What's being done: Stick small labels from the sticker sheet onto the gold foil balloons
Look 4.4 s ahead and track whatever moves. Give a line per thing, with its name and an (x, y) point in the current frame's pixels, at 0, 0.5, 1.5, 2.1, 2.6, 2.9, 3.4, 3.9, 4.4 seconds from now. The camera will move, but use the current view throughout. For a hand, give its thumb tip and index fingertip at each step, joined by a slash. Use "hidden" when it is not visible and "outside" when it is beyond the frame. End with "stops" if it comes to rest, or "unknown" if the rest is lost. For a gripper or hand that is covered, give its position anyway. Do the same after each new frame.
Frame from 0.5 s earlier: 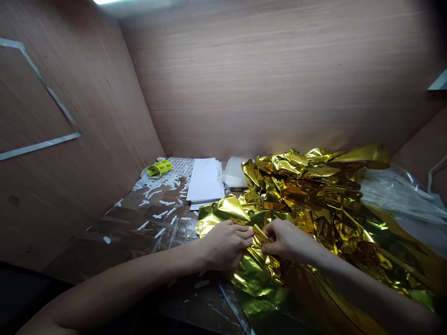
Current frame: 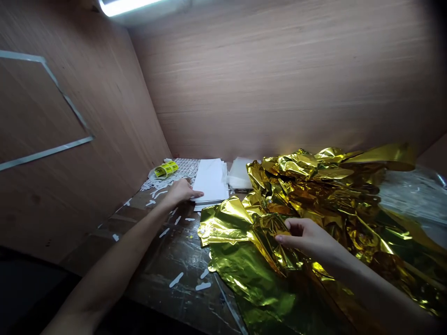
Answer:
folded gold foil balloon: (278, 244) (276, 244) (274, 247) (272, 249) (273, 248) (271, 248) (268, 248) (275, 251) (274, 274)
white rectangular card: (210, 180) (201, 172) (209, 169) (214, 171) (232, 155) (242, 201) (258, 261) stops
left hand: (202, 194)/(191, 193) (194, 179)/(187, 184) (196, 174)/(198, 171) (196, 170)/(200, 168) (202, 182)/(207, 181) (217, 208)/(221, 205) (251, 258)/(250, 232) (261, 253)/(283, 237) (248, 224)/(258, 221)
right hand: (274, 238)/(294, 240) (275, 240)/(289, 243) (274, 245)/(286, 247) (272, 248)/(283, 250) (278, 243)/(274, 241) (273, 246)/(270, 245) (271, 252)/(268, 246) (269, 252)/(267, 254) (277, 275)/(284, 281)

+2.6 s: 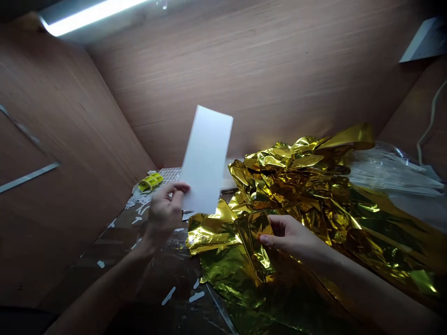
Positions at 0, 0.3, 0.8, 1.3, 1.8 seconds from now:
folded gold foil balloon: (257, 245) (257, 245) (253, 246) (258, 248) (263, 270)
white rectangular card: (207, 160) (224, 203) (241, 262) stops
left hand: (180, 192)/(187, 189) (201, 215)/(206, 211) (237, 260)/(234, 233) (244, 253)/(259, 234) (229, 226)/(239, 222)
right hand: (259, 240)/(259, 237) (258, 243)/(257, 242) (255, 249)/(254, 244) (255, 249)/(254, 251) (265, 271)/(272, 275)

